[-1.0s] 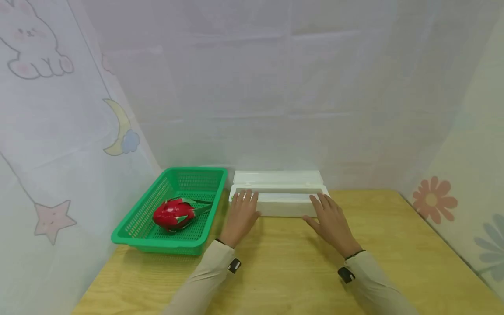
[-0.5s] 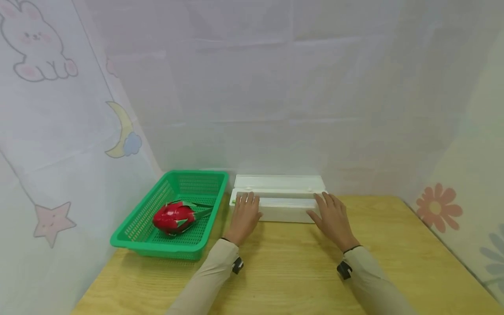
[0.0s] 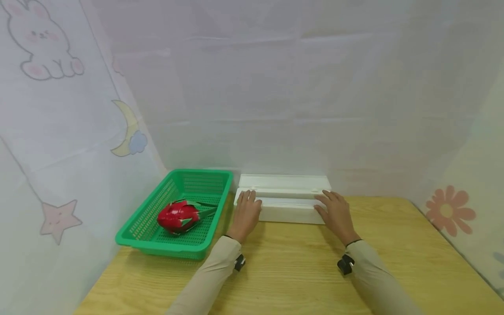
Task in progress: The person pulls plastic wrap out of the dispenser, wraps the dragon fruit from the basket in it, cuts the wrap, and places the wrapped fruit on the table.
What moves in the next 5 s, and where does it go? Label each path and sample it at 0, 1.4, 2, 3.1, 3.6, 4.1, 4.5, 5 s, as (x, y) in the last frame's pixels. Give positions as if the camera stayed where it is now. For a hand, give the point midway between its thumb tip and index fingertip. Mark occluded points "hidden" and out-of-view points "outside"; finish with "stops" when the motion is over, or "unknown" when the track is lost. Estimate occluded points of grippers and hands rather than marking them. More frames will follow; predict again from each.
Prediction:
left hand: (264, 206) (261, 203) (259, 203) (260, 197) (261, 197) (260, 196) (258, 196) (258, 193)
right hand: (321, 203) (325, 202) (327, 204) (331, 202) (333, 201) (335, 200) stops

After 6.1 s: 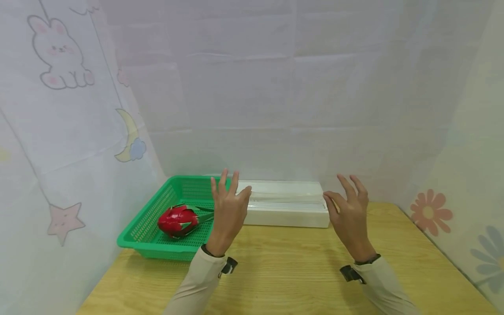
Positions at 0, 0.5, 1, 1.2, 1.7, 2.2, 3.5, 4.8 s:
clear plastic wrap: (287, 198) (287, 197) (287, 197) (288, 197) (289, 197) (290, 197) (288, 220) (281, 244)
left hand: (254, 192) (254, 190) (254, 189) (254, 190) (254, 190) (254, 192) (250, 235) (248, 280)
right hand: (332, 197) (334, 195) (337, 195) (338, 196) (340, 196) (344, 199) (349, 244) (327, 291)

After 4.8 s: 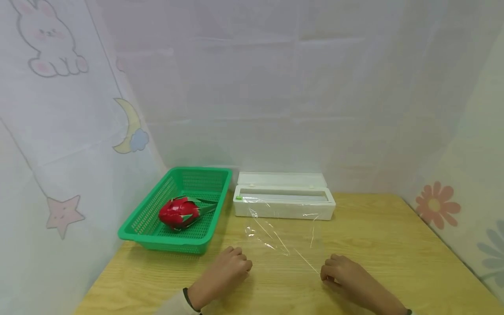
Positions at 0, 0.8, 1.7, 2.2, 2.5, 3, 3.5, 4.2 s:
left hand: (251, 274) (253, 287) (264, 259) (253, 241) (249, 233) (236, 221) (231, 217) (223, 211)
right hand: (331, 285) (326, 286) (317, 251) (311, 239) (307, 234) (294, 226) (286, 219) (276, 211)

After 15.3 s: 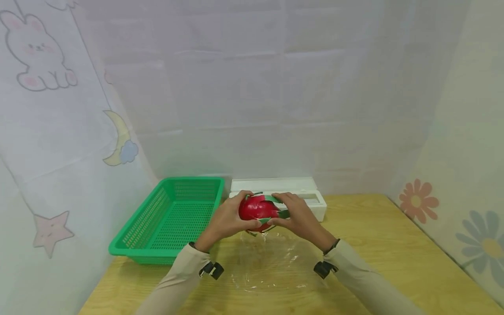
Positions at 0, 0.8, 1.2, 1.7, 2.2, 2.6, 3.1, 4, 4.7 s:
red dragon fruit: (259, 213) (275, 230) (277, 234) (278, 240) (279, 241) (281, 242) (277, 242) (275, 245) (273, 245)
left hand: (262, 209) (278, 226) (282, 231) (281, 233) (282, 236) (283, 236) (279, 238) (279, 241) (273, 233)
right hand: (275, 210) (290, 227) (293, 232) (293, 235) (294, 237) (300, 240) (306, 248) (302, 251) (306, 247)

